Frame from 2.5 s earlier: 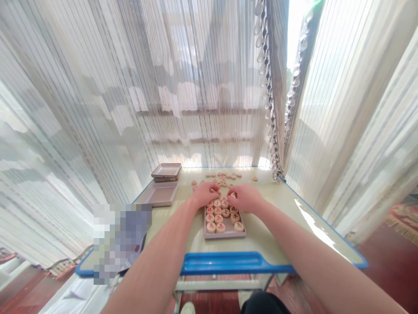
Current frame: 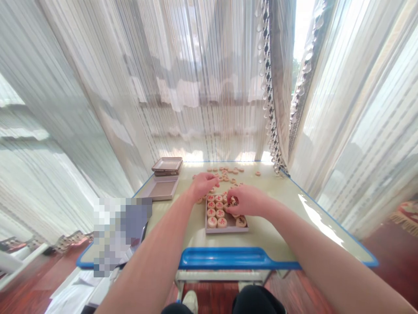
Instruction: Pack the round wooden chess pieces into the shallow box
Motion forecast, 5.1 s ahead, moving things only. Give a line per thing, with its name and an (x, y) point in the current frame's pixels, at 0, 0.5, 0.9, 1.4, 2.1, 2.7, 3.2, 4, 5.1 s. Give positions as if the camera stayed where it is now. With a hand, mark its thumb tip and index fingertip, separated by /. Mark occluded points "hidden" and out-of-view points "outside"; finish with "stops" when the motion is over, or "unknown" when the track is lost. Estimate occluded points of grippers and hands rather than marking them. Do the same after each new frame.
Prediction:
left hand: (220, 181)/(219, 186) (221, 181)/(220, 187) (222, 182)/(220, 187) (223, 183)/(221, 188) (218, 182)/(218, 186) (209, 188)/(212, 186) (212, 186)/(214, 185) (217, 183)/(219, 184) (224, 181)/(225, 180)
right hand: (229, 209)/(230, 204) (229, 207)/(229, 204) (229, 207)/(228, 203) (239, 214)/(233, 217) (242, 201)/(236, 204) (235, 198)/(235, 200) (243, 182)/(240, 182) (241, 181)/(238, 181) (225, 187)/(224, 182)

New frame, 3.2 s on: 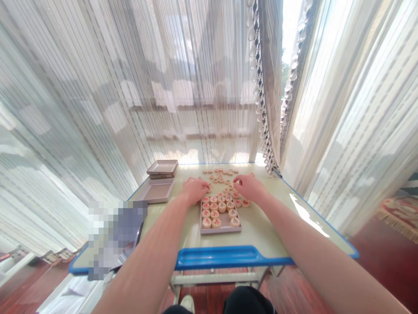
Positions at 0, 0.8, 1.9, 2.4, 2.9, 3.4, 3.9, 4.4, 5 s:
round wooden chess piece: hidden (211, 185) (218, 183) (219, 190) (226, 219) (224, 218) stops
left hand: (207, 187)/(209, 187) (212, 185)/(214, 186) (218, 183)/(219, 182) (218, 189)/(218, 191) (197, 191)/(198, 196) (201, 193)/(200, 198) stops
right hand: (237, 184)/(234, 183) (235, 183)/(232, 183) (219, 189)/(218, 184) (220, 191)/(219, 187) (230, 215)/(229, 209) (225, 220)/(226, 216) (225, 221)/(227, 218) (226, 221)/(226, 216) (226, 217)/(225, 216)

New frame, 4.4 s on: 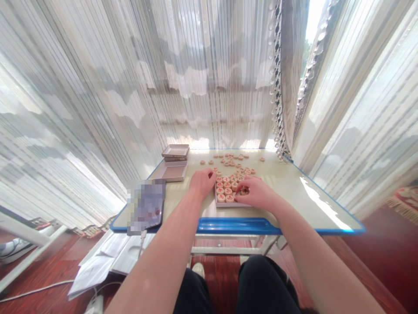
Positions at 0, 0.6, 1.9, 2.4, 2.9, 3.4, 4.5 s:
round wooden chess piece: hidden hidden (210, 177) (229, 176) (233, 177) (233, 180) (236, 190)
left hand: (214, 173)/(213, 178) (214, 173)/(213, 179) (207, 181)/(210, 179) (231, 177)/(226, 169) (234, 178)/(233, 176) (236, 184)/(234, 179) (216, 164)/(218, 171)
right hand: (237, 197)/(237, 194) (237, 194)/(235, 193) (245, 182)/(242, 177) (236, 184)/(231, 176) (239, 181)/(234, 179) (236, 183)/(232, 177) (235, 192)/(236, 189)

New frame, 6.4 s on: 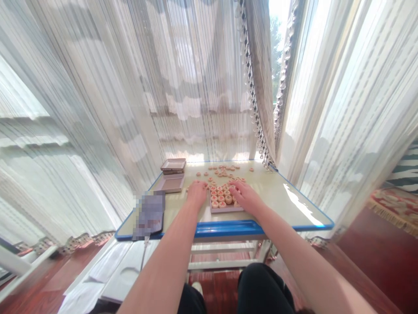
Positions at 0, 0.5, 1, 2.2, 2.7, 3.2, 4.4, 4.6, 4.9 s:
round wooden chess piece: hidden (207, 186) (205, 183) (225, 188) (230, 201) (230, 202) stops
left hand: (206, 187)/(207, 186) (204, 188)/(208, 186) (209, 185)/(207, 179) (228, 193)/(226, 190) (210, 174)/(216, 184) (212, 176)/(216, 186) (207, 185)/(210, 183) (207, 191)/(214, 186) (206, 190)/(210, 187)
right hand: (232, 188)/(229, 184) (232, 190)/(228, 190) (232, 191)/(228, 190) (228, 194)/(226, 188) (233, 205)/(229, 200) (235, 207)/(227, 202) (237, 203)/(230, 203) stops

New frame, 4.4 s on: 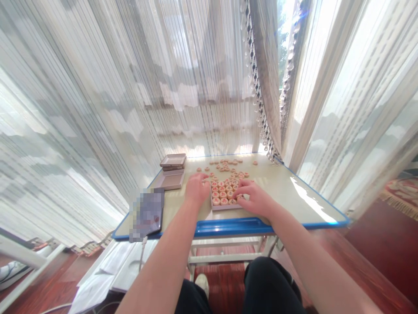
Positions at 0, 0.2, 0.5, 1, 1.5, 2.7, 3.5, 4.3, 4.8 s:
round wooden chess piece: hidden hidden (207, 183) (206, 180) (230, 185) (232, 196) stops
left hand: (206, 181)/(210, 179) (207, 187)/(215, 182) (207, 186)/(210, 183) (211, 181)/(212, 175) (228, 188)/(229, 179) (217, 183)/(219, 184) (207, 180)/(211, 182) stops
right hand: (239, 199)/(232, 200) (239, 199)/(231, 198) (239, 198)/(231, 198) (237, 195)/(231, 192) (234, 188)/(228, 185) (234, 199)/(232, 193) (234, 204)/(232, 198) (245, 181)/(241, 179) (243, 185)/(239, 183)

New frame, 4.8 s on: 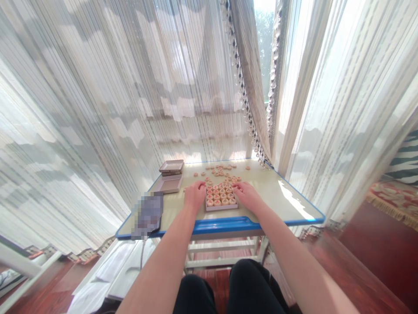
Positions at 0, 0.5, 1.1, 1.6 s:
left hand: (202, 186)/(206, 184) (202, 187)/(208, 185) (207, 192)/(208, 192) (207, 193)/(211, 194)

